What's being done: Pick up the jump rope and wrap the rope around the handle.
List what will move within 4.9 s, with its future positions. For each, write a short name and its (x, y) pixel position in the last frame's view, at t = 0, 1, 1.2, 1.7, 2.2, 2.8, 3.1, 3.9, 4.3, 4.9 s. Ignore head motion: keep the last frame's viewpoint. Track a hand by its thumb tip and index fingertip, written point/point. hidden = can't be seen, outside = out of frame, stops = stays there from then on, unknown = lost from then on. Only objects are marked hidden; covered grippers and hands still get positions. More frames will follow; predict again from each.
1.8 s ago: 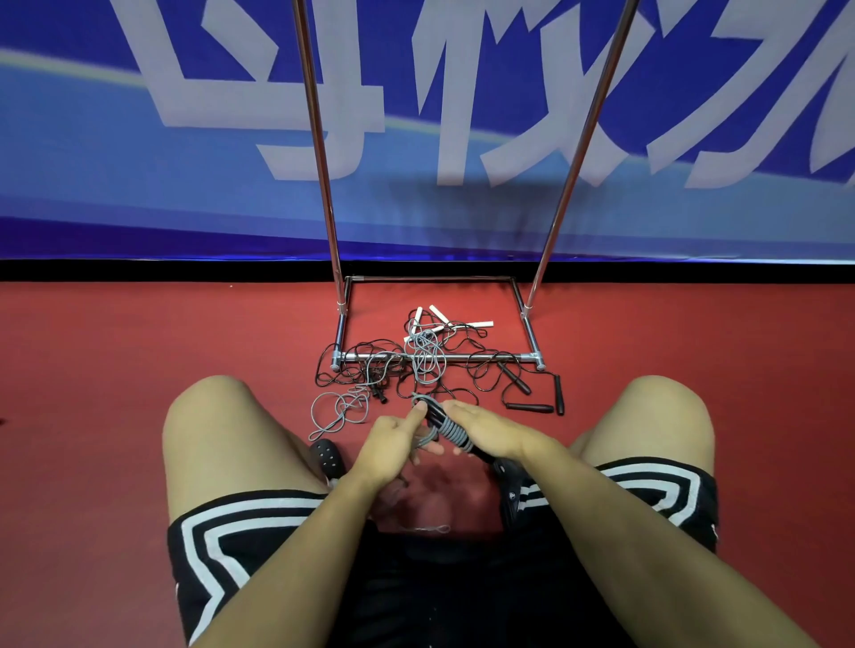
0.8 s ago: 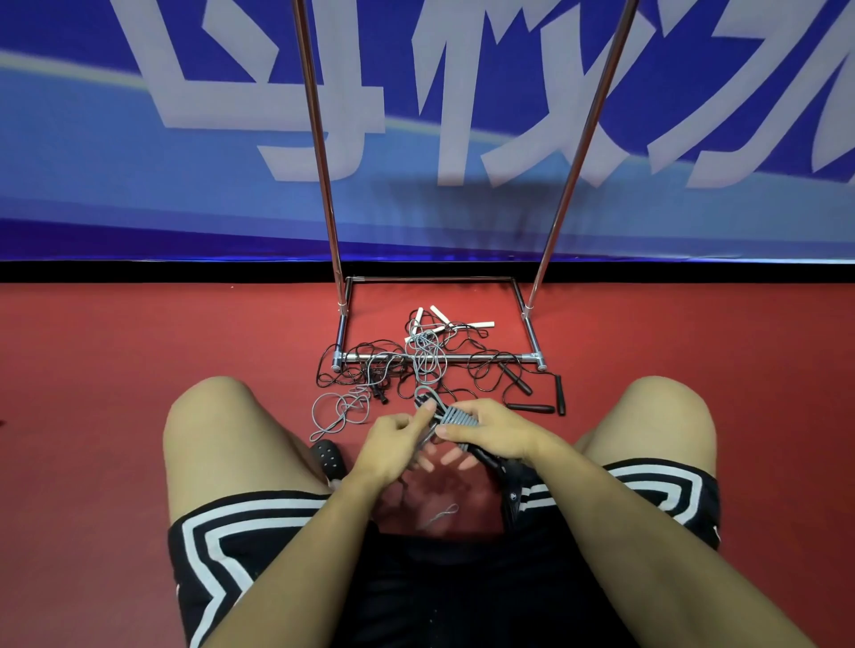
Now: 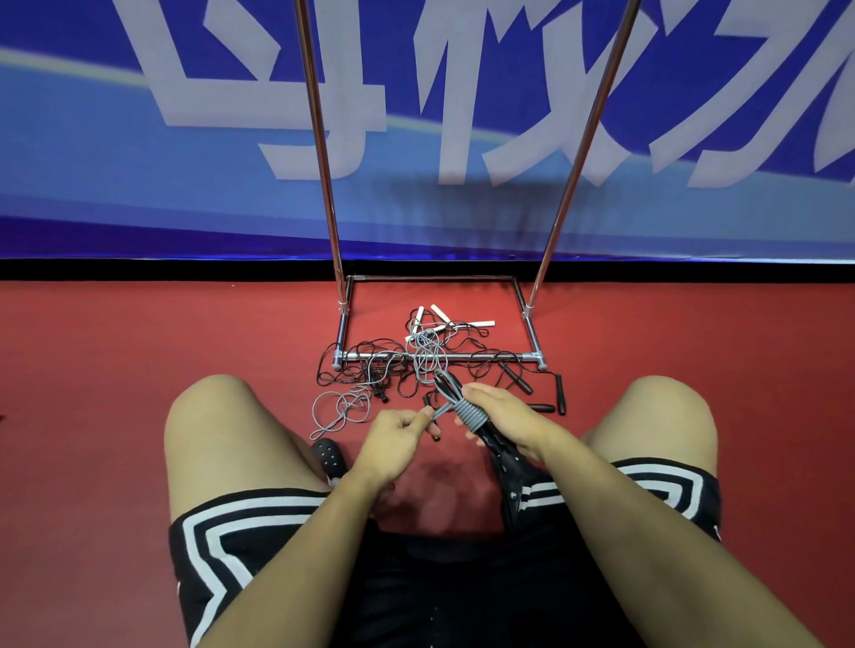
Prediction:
gray jump rope with black handles: (472, 415) (462, 436) (460, 434) (460, 423) (461, 432) (454, 424) (451, 422) (453, 430) (484, 397) (475, 401)
left hand: (430, 405)/(437, 437) (424, 397)/(437, 447) (423, 395)/(436, 451) (438, 397)/(438, 438) (446, 414)/(426, 446) (430, 406)/(437, 430) (415, 395)/(439, 431) (442, 400)/(442, 447) (429, 402)/(432, 435) (427, 397)/(433, 426)
right hand: (463, 388)/(451, 398) (437, 436)/(446, 418) (433, 429)/(437, 404) (444, 381)/(436, 411) (441, 407)/(435, 416) (445, 404)/(432, 405) (442, 418)/(434, 413) (433, 448)/(424, 429) (458, 411)/(457, 395) (456, 387)/(452, 385)

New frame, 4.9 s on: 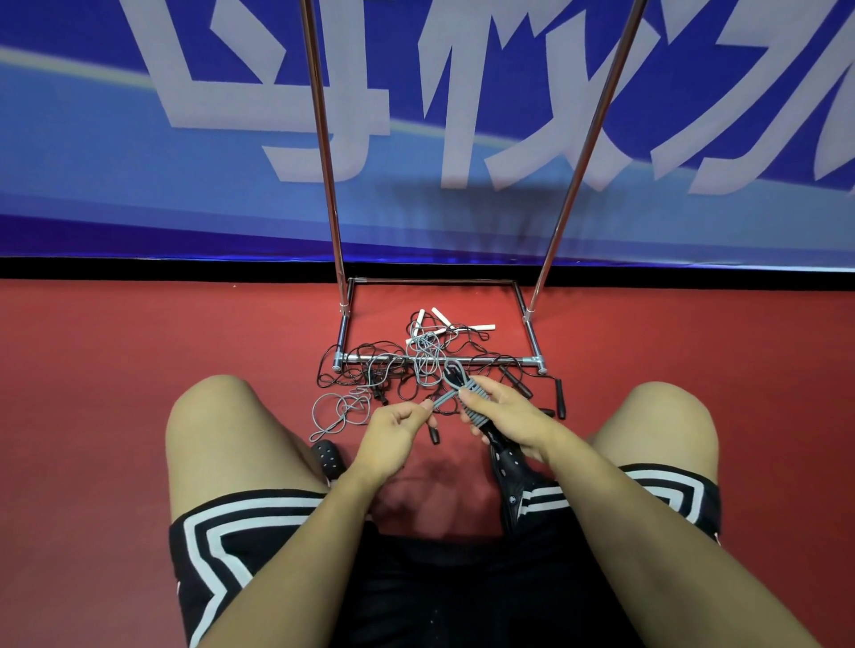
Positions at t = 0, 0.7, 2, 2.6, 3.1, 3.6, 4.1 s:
gray jump rope with black handles: (476, 405) (464, 414) (458, 420) (472, 429) (467, 428) (472, 417) (465, 428)
left hand: (428, 400)/(434, 429) (424, 396)/(440, 431) (420, 396)/(434, 450) (429, 424)/(436, 439) (423, 415)/(431, 429) (426, 421)/(437, 424) (422, 424)/(433, 420)
right hand: (457, 390)/(453, 389) (452, 387)/(442, 396) (436, 432)/(434, 414) (455, 413)/(450, 415) (442, 428)/(449, 414) (445, 418)/(445, 403) (451, 409)/(439, 412)

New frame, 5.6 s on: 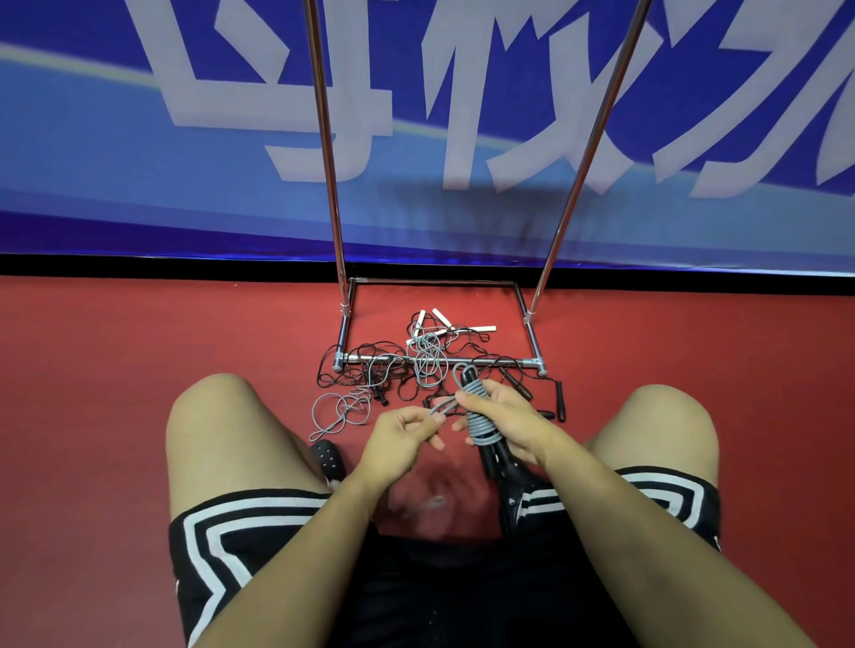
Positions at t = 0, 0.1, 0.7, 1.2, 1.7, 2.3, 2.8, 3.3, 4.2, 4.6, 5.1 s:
gray jump rope with black handles: (481, 417) (479, 415) (469, 422) (463, 433) (455, 430) (465, 413) (478, 397) (475, 402) (465, 416) (461, 429) (469, 425)
left hand: (439, 415)/(441, 425) (435, 411)/(442, 421) (430, 408)/(434, 423) (424, 418)/(435, 442) (414, 412)/(440, 431) (407, 417)/(435, 427) (435, 405)/(446, 420) (426, 410)/(429, 410) (432, 411)/(440, 413) (436, 415)/(443, 422) (437, 424)/(450, 430)
right hand: (453, 395)/(454, 394) (451, 397)/(453, 387) (455, 389)/(447, 405) (438, 411)/(444, 409) (442, 411)/(431, 415) (450, 401)/(452, 391) (467, 383)/(458, 376) (461, 391)/(454, 383) (457, 388)/(447, 389) (440, 409)/(443, 394) (439, 413)/(447, 400)

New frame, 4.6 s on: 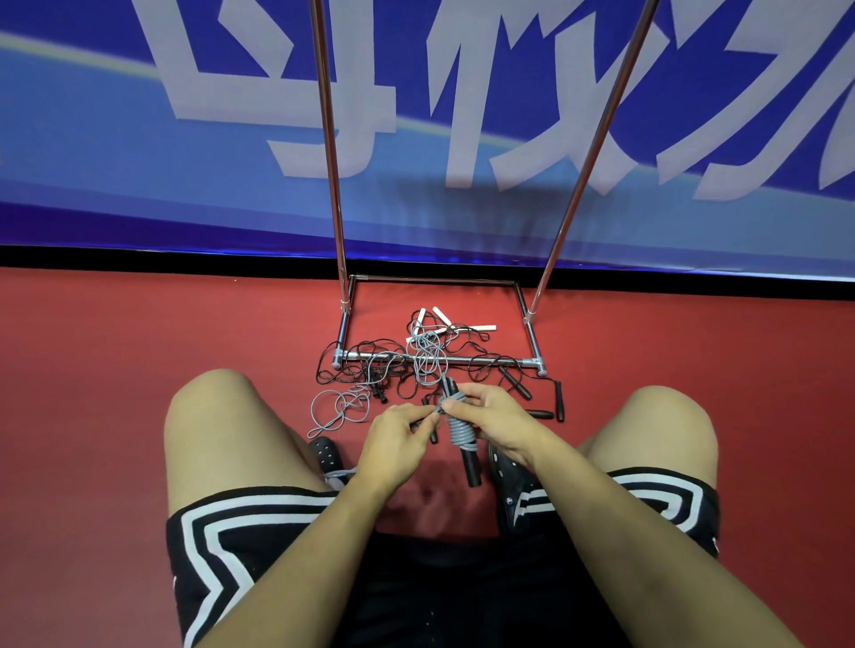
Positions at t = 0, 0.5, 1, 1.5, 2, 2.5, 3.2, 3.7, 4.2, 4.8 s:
gray jump rope with black handles: (461, 428) (469, 424) (486, 413) (478, 414) (469, 422) (467, 427) (482, 403) (478, 392) (476, 404) (463, 419)
left hand: (436, 414)/(444, 420) (438, 422)/(451, 428) (450, 432)/(462, 445) (441, 425)/(439, 415) (440, 409)/(442, 405) (439, 418)/(436, 425) (433, 413)/(446, 415) (429, 397)/(437, 376) (439, 402)/(446, 403) (438, 416)/(438, 412)
right hand: (440, 408)/(444, 393) (439, 411)/(447, 398) (453, 399)/(458, 393) (451, 390)/(453, 392) (455, 395)/(448, 399) (433, 413)/(437, 408) (454, 387)/(461, 386) (467, 374)/(458, 366) (454, 387)/(454, 383) (456, 393)/(443, 378)

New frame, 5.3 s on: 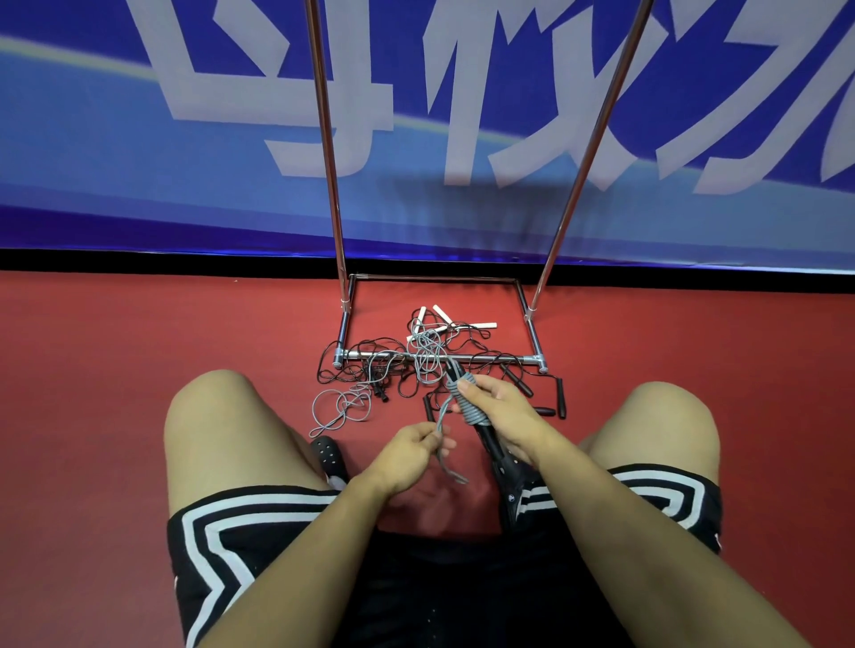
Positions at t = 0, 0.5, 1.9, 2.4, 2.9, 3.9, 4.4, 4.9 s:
left hand: (435, 435)/(450, 437) (447, 428)/(431, 433) (434, 405)/(443, 410) (426, 413)/(446, 415) (435, 420)/(448, 431) (425, 406)/(433, 417) (433, 413)/(435, 429) (412, 402)/(435, 408)
right hand: (457, 385)/(450, 386) (458, 378)/(449, 377) (474, 378)/(460, 370) (444, 400)/(450, 388) (439, 422)/(444, 414) (458, 380)/(449, 394) (440, 405)/(448, 399) (451, 387)/(440, 405)

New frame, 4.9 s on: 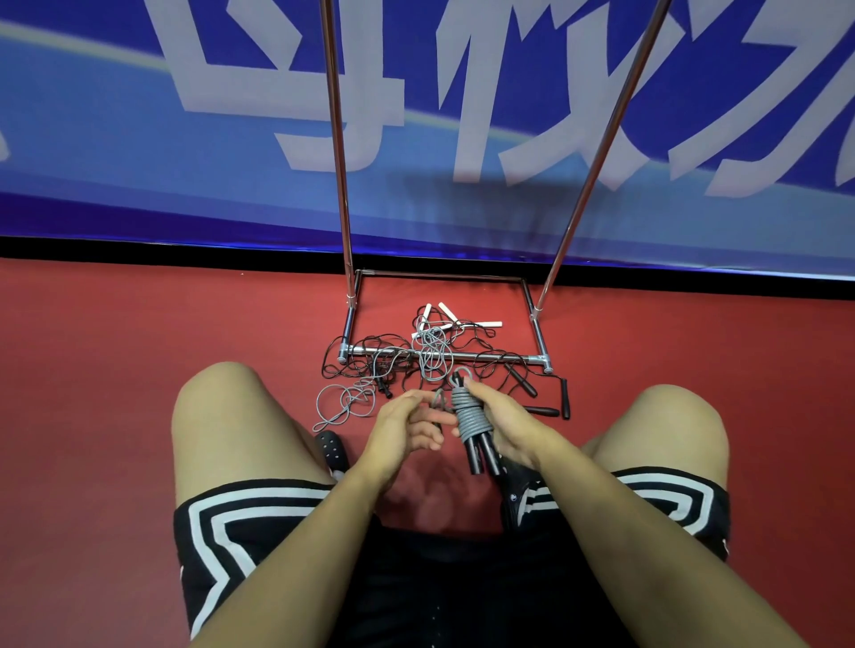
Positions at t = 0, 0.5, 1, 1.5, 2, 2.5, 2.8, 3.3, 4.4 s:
gray jump rope with black handles: (470, 417) (469, 418) (458, 423) (453, 423) (459, 425) (453, 427) (453, 428) (447, 433) (435, 376)
left hand: (418, 398)/(441, 405) (440, 397)/(455, 395) (439, 404)/(433, 393) (428, 399)/(422, 389) (433, 404)/(430, 387) (427, 398)/(421, 387) (426, 397)/(425, 385) (435, 385)/(448, 384) (431, 319)/(441, 334)
right hand: (458, 384)/(446, 402) (456, 392)/(451, 400) (441, 406)/(434, 374) (434, 408)/(424, 376) (446, 399)/(433, 383) (440, 399)/(433, 390) (436, 393)/(439, 392) (442, 377)/(438, 390) (457, 322)/(447, 325)

